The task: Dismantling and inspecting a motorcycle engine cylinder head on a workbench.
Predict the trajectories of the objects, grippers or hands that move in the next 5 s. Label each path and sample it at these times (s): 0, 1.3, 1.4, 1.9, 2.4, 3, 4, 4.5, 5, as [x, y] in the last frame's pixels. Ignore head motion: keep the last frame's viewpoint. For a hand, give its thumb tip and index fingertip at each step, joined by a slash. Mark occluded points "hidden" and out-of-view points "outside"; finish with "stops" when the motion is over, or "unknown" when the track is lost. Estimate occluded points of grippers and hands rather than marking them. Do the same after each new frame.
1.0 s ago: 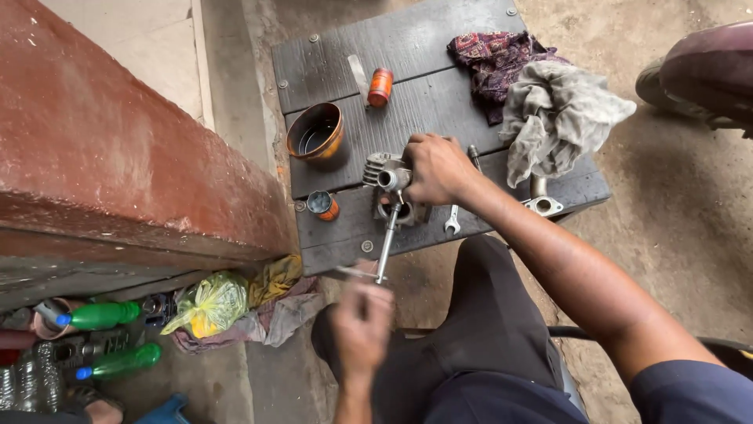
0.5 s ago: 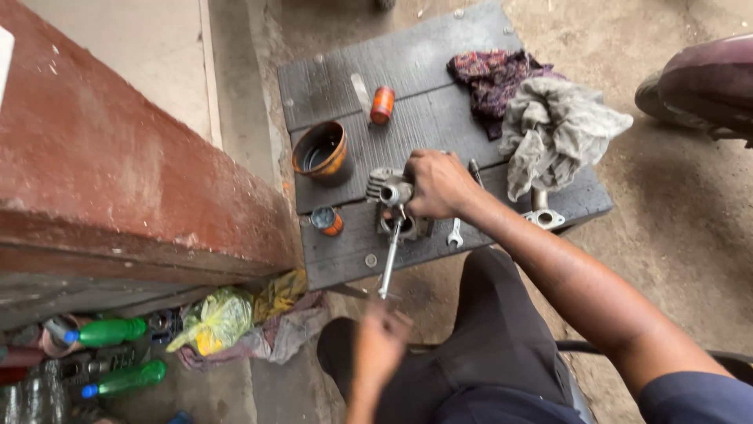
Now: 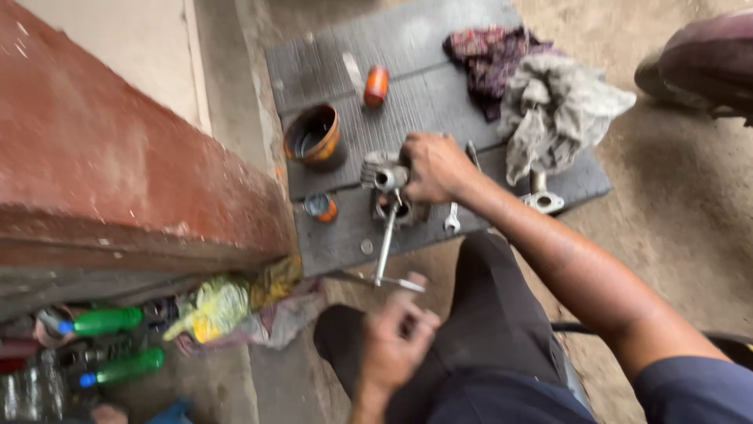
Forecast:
left hand: [430, 316]/[421, 279] [409, 310]/[403, 277] [438, 319]/[426, 278] [366, 289]/[348, 261] [432, 324]/[429, 297] [365, 285]/[358, 263] [383, 298]/[384, 294] [383, 296]/[370, 268] [430, 318]/[420, 274]

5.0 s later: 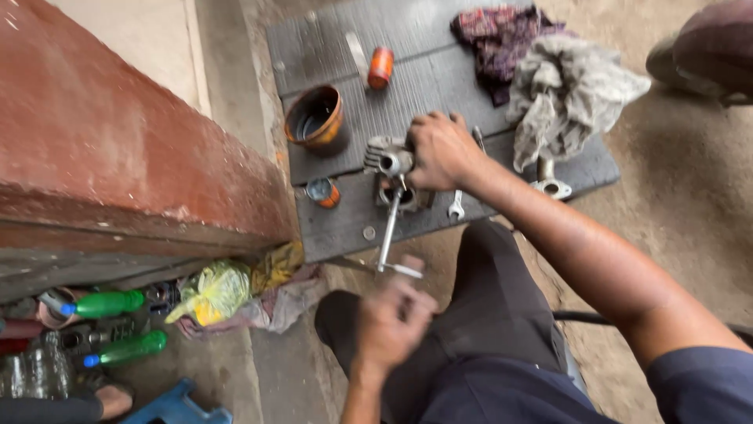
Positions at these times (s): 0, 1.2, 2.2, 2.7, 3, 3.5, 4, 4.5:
left hand: [434, 308]/[424, 263] [367, 277]/[351, 250] [402, 284]/[396, 266] [387, 284]/[388, 278] [369, 276]/[342, 247] [448, 320]/[432, 271] [376, 277]/[352, 246] [401, 286]/[388, 251]
right hand: [397, 183]/[424, 156] [395, 184]/[419, 154] [397, 179]/[416, 152] [406, 173]/[414, 147] [408, 174]/[413, 149] [394, 186]/[416, 153] [401, 181]/[416, 152] [395, 179]/[416, 142]

